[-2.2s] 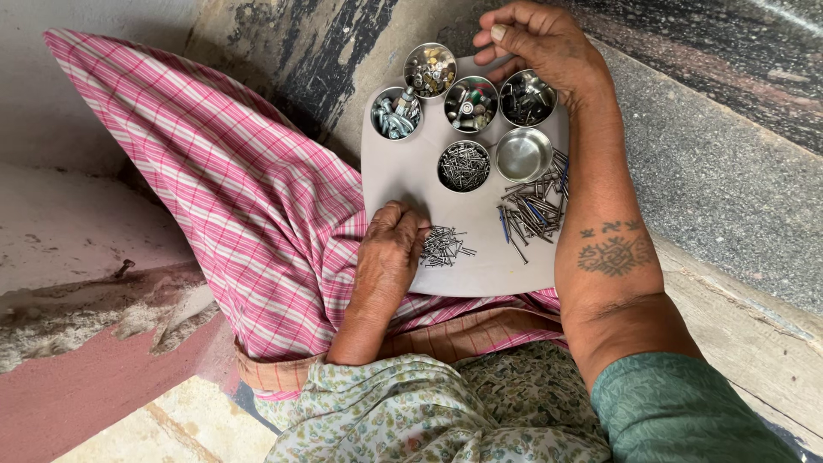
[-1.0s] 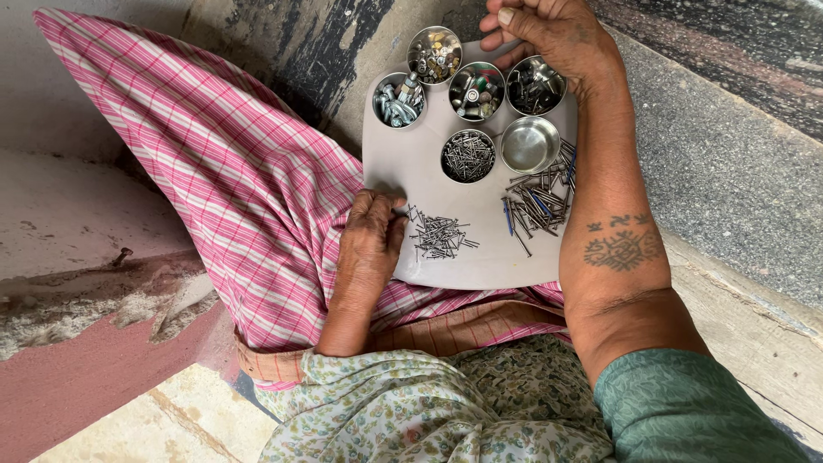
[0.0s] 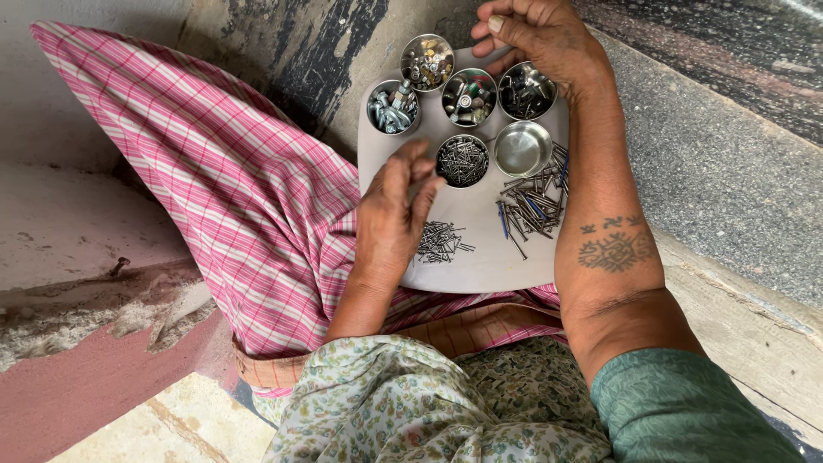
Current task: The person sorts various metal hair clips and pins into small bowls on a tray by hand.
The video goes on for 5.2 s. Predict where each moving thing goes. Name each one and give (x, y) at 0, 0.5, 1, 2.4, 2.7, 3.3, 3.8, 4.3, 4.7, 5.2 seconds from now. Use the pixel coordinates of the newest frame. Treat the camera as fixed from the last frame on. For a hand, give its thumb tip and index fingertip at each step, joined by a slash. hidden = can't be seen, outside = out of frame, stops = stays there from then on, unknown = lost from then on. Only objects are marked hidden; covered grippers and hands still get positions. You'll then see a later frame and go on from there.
left hand: (436, 183)/(418, 153) (397, 214)/(394, 207) (437, 172)/(430, 169) (408, 223)/(402, 220) (408, 225)/(402, 219) (410, 217)/(404, 210) (422, 183)/(422, 171) (414, 206)/(408, 197) (406, 209)/(402, 197) (428, 179)/(427, 166)

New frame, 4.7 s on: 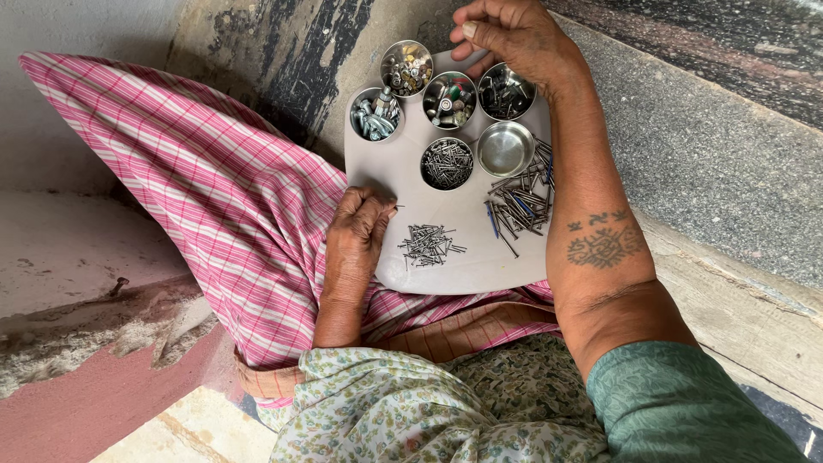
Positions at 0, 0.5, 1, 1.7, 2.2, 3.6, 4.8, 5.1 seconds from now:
pile of small silver pins: (427, 244) (427, 244) (427, 244) (434, 239) (433, 238) (433, 238) (420, 214) (436, 215)
left hand: (396, 212)/(392, 201) (414, 182)/(412, 170) (402, 267)/(383, 248) (411, 233)/(405, 228) (412, 223)/(403, 222) (404, 208)/(393, 209) (461, 270)/(442, 210) (458, 233)/(453, 213)

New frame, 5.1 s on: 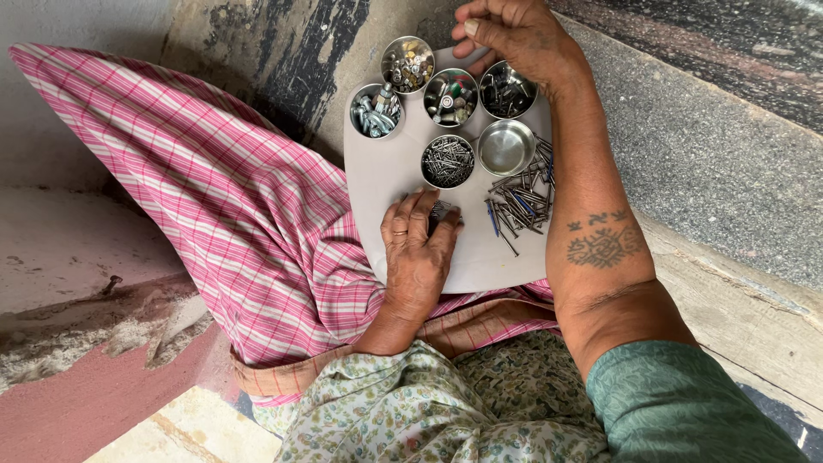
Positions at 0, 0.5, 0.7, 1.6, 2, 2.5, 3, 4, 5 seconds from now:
left hand: (458, 231)/(453, 211) (443, 202)/(439, 195) (427, 183)/(426, 164) (396, 246)/(387, 222) (447, 219)/(438, 196) (443, 222)/(436, 219) (426, 190)/(417, 173) (421, 209)/(413, 198) (430, 218)/(425, 208)
right hand: (470, 23)/(460, 16) (470, 20)/(460, 13) (474, 26)/(455, 14) (463, 29)/(433, 25) (457, 27)/(436, 18) (452, 25)/(435, 17) stops

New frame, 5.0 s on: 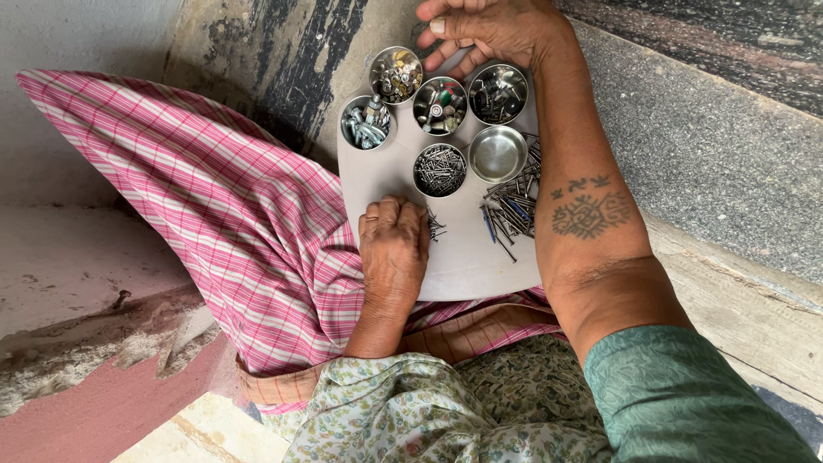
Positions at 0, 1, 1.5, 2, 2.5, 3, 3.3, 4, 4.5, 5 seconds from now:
left hand: (424, 218)/(418, 208) (415, 225)/(428, 195) (422, 217)/(419, 212) (419, 234)/(430, 210) (431, 234)/(429, 223) (428, 199)/(420, 197) (432, 204)/(424, 188) (434, 235)/(426, 227) (427, 209)/(421, 198) (431, 278)/(428, 272)

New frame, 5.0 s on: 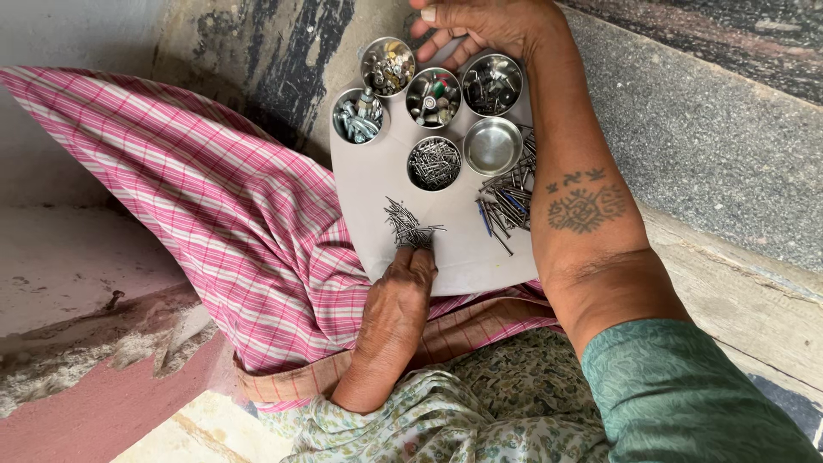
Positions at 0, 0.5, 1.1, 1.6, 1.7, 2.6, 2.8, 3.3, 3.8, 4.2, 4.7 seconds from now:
pile of small silver pins: (409, 225) (409, 225) (403, 216) (400, 215) (399, 215) (434, 237) (434, 237) (404, 212) (430, 235) (403, 213) (424, 233)
left hand: (428, 273)/(424, 267) (427, 213)/(417, 214) (430, 242)/(427, 229) (435, 246)/(432, 232) (442, 244)/(434, 232) (424, 199)/(423, 193) (426, 202)/(428, 187) (436, 239)/(435, 226) (423, 193)/(412, 180) (440, 236)/(440, 224) (432, 224)/(426, 222)

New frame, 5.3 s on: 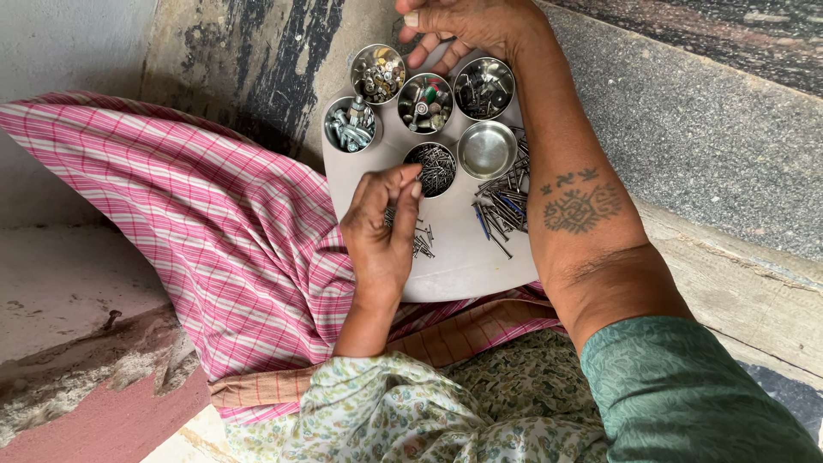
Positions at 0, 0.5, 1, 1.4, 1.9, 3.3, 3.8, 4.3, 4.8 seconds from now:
left hand: (413, 190)/(413, 175) (418, 182)/(417, 166) (482, 318)/(494, 287) (490, 326)/(508, 300) (491, 326)/(511, 300) (395, 231)/(395, 219) (397, 222)/(393, 209) (412, 179)/(404, 172) (377, 214)/(377, 205)
right hand: (408, 18)/(402, 9) (410, 19)/(402, 10) (416, 26)/(413, 31) (419, 23)/(417, 31) (415, 25)/(414, 31) (415, 18)/(414, 29) (412, 17)/(412, 26) (410, 18)/(406, 10) (409, 20)/(410, 29)

